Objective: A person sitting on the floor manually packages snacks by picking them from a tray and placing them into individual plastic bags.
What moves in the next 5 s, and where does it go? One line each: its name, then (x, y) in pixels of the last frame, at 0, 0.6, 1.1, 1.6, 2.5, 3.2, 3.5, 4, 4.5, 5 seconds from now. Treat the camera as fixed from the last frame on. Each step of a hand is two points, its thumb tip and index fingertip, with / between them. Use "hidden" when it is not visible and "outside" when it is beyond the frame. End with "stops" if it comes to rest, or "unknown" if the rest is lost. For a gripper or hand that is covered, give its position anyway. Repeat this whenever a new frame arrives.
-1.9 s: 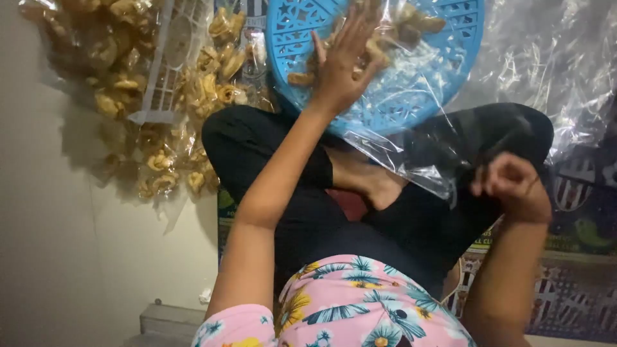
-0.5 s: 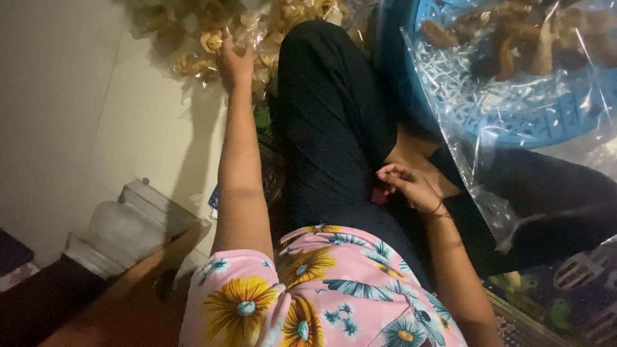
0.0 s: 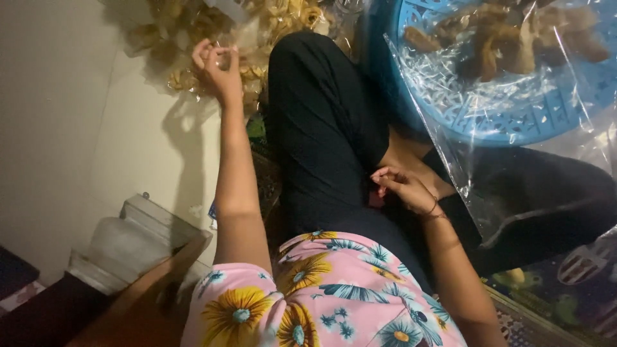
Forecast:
small clear snack packet: (237, 50) (362, 112) (448, 198) (482, 184) (477, 180) (497, 175) (541, 212) (575, 215) (472, 140) (454, 79)
left hand: (234, 47)/(231, 54) (361, 67)/(358, 61) (461, 192)/(465, 171) (472, 179)/(487, 139) (470, 177)/(479, 151) (492, 175)/(513, 166) (518, 247)/(546, 262) (516, 233)/(550, 230) (534, 200)/(582, 180) (546, 216)/outside
right hand: (377, 179)/(372, 178) (398, 186)/(402, 168) (453, 185)/(461, 177) (516, 181)/(551, 159) (511, 186)/(517, 180) (551, 204)/(572, 201) (577, 249)/(553, 217) (585, 234)/(591, 217) (503, 152)/(499, 140) (470, 103)/(466, 77)

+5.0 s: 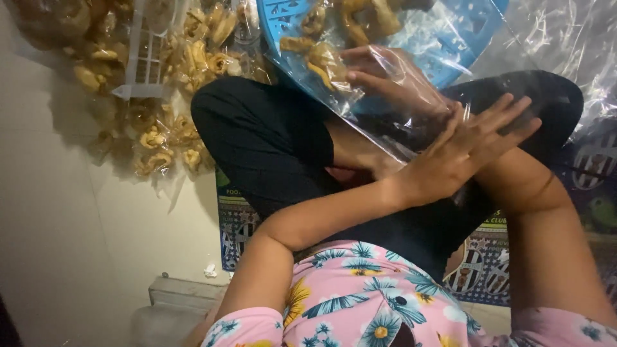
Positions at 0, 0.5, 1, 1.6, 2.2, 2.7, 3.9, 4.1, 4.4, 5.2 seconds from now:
small clear snack packet: (329, 67) (314, 56) (317, 52) stops
small clear snack packet: hidden hidden hidden hidden (210, 149) (206, 158) (372, 162) (382, 163) (400, 161) (484, 187)
left hand: (475, 148)/(530, 129) (397, 95)/(395, 60) (359, 65)/(346, 31) (212, 89)/(191, 76) (185, 151)/(175, 145) (194, 160)/(192, 150) (342, 136)/(328, 100) (382, 182)/(380, 151) (395, 176)/(396, 138) (481, 201)/(494, 150)
right hand: (351, 81)/(341, 59) (349, 70)/(353, 49) (380, 76)/(390, 53) (423, 244)/(415, 235) (312, 214)/(309, 205) (319, 198)/(311, 188) (376, 167)/(378, 143) (389, 164)/(392, 142) (396, 171)/(401, 151) (495, 203)/(493, 158)

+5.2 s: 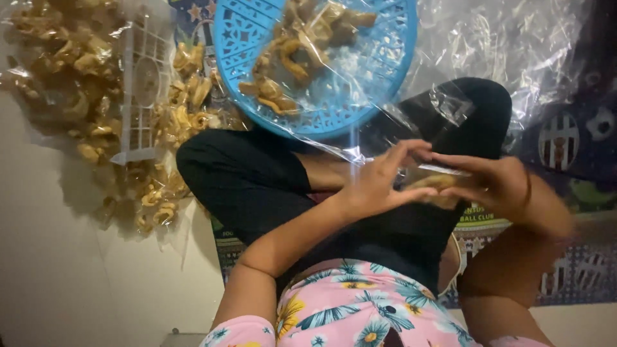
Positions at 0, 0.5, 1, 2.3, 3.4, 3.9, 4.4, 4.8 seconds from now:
small clear snack packet: (436, 181) (479, 160) (433, 141) (333, 82) (384, 64) (367, 33) (375, 28) (380, 23)
large clear plastic bag: (347, 82) (347, 82) (355, 91) (355, 91) (355, 82) (344, 71) stops
left hand: (428, 193)/(424, 147) (433, 167)/(429, 122) (430, 137)/(437, 96) (306, 73)/(299, 45) (327, 55)/(321, 24) (324, 53)/(319, 19) (371, 66)/(375, 37) (368, 62)/(374, 31)
right hand: (452, 195)/(438, 155) (487, 169)/(492, 148) (425, 143)/(428, 129) (343, 91)/(341, 84) (393, 81)/(392, 62) (377, 39)/(395, 23) (381, 30)/(390, 19) (385, 31)/(396, 19)

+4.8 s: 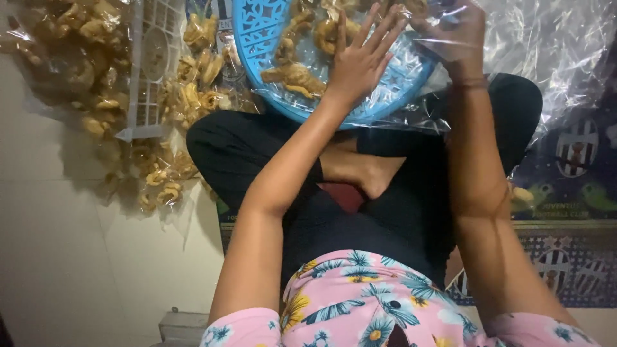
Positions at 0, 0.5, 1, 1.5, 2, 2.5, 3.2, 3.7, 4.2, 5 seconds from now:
small clear snack packet: (415, 10) (401, 14) stops
small clear snack packet: hidden hidden hidden hidden hidden hidden (177, 200) (181, 197) (155, 168) (356, 167)
large clear plastic bag: (371, 56) (367, 69) (367, 69) (367, 69) (367, 69) (365, 63) (376, 63) stops
left hand: (395, 51)/(405, 19) (365, 61)/(383, 50) (162, 167)/(150, 161) (198, 182)/(191, 181) (211, 181)/(203, 172) (209, 180)/(198, 175) (201, 208)/(192, 220) (193, 194)/(179, 214) (164, 175)/(111, 195) (345, 149)/(349, 122)
right hand: (415, 19)/(428, 7) (426, 174)/(443, 176) (356, 193)/(363, 184) (526, 106)/(531, 102) (441, 42)/(452, 27) (416, 19)/(436, 3) (459, 102)/(456, 130) unknown

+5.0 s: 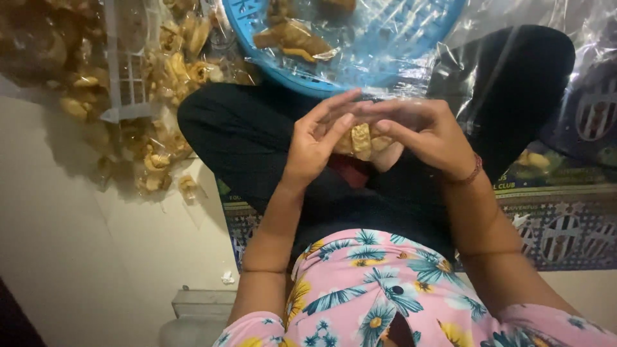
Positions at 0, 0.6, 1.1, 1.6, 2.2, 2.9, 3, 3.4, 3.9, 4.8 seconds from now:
small clear snack packet: (362, 139) (385, 150) (399, 144) (420, 109) (613, 59) (497, 30) (473, 17) outside outside outside
large clear plastic bag: (376, 40) (376, 40) (376, 40) (376, 40) (376, 40) (376, 40) (376, 40) (380, 9) stops
left hand: (350, 119)/(354, 88) (362, 110)/(378, 93) (387, 121)/(388, 92) (411, 130)/(435, 134) (413, 135)/(430, 131) (368, 121)/(385, 115) (349, 95)/(360, 85) (334, 37)/outside (350, 10)/outside outside
right hand: (370, 123)/(361, 107) (412, 124)/(407, 114) (442, 118)/(427, 117) (431, 117)/(415, 100) outside/(612, 63) (514, 26)/(497, 32) (489, 12)/(473, 20) outside outside outside

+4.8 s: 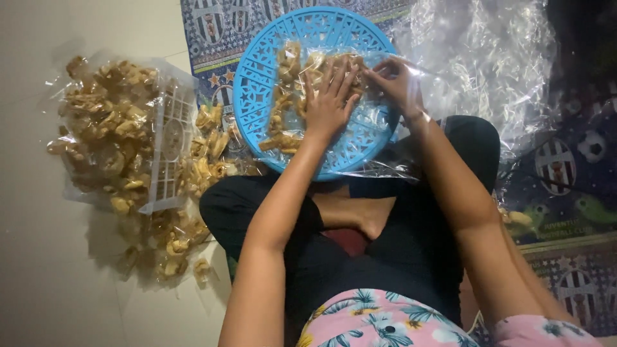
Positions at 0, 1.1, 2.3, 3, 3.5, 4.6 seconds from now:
small clear snack packet: (361, 79) (348, 87) stops
small clear snack packet: hidden hidden (178, 189) (343, 198) (346, 209) (466, 107)
left hand: (360, 95)/(355, 65) (196, 181)/(182, 174) (174, 193)/(175, 190) (325, 195)/(312, 161) (348, 202)/(346, 192) (358, 188)/(360, 180)
right hand: (365, 73)/(373, 71) (314, 237)/(315, 241) (319, 228)/(314, 227) (348, 187)/(353, 166) (362, 203)/(357, 160) (483, 111)/(492, 102)

